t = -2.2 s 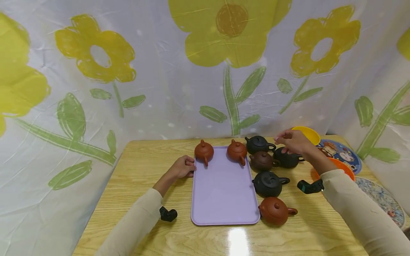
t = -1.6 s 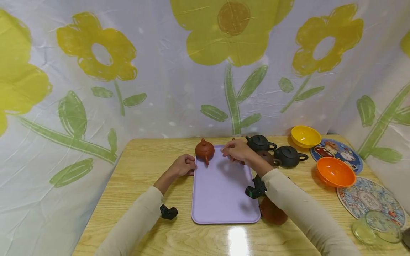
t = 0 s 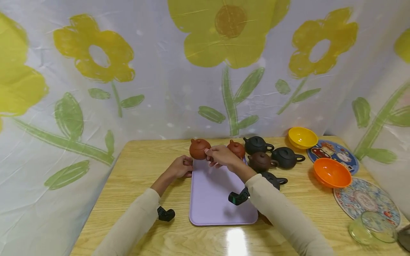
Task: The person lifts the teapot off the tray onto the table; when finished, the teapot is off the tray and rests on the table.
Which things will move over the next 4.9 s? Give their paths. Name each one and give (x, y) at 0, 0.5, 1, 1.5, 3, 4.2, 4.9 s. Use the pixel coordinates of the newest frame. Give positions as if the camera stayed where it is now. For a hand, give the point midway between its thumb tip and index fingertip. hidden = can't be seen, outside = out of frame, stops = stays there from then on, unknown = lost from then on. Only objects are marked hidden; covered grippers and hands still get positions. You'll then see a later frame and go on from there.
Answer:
small red clay teapot: (200, 149) (209, 153) (241, 154) (275, 160) (294, 172) stops
right hand: (202, 155) (216, 156) (250, 158) (283, 163) (299, 175) (301, 177) (294, 164)

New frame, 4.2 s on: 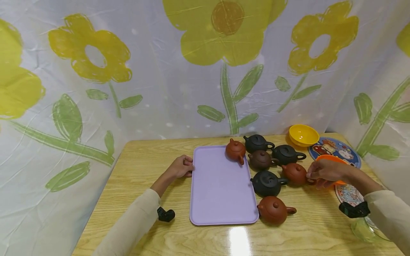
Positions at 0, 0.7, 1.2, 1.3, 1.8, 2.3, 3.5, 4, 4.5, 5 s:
right hand: (302, 175) (295, 162) (261, 156) (255, 153) (236, 142) (232, 142) (234, 157) (234, 157) (232, 152) (233, 147)

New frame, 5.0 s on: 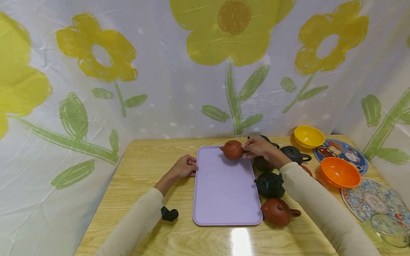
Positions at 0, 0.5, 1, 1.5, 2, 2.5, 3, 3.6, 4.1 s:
small red clay teapot: (233, 150) (238, 152) (261, 161) (287, 178) (304, 190) (305, 196) stops
right hand: (237, 148) (243, 150) (269, 159) (299, 174) (315, 185) (313, 191) (311, 193) (314, 195) (312, 191)

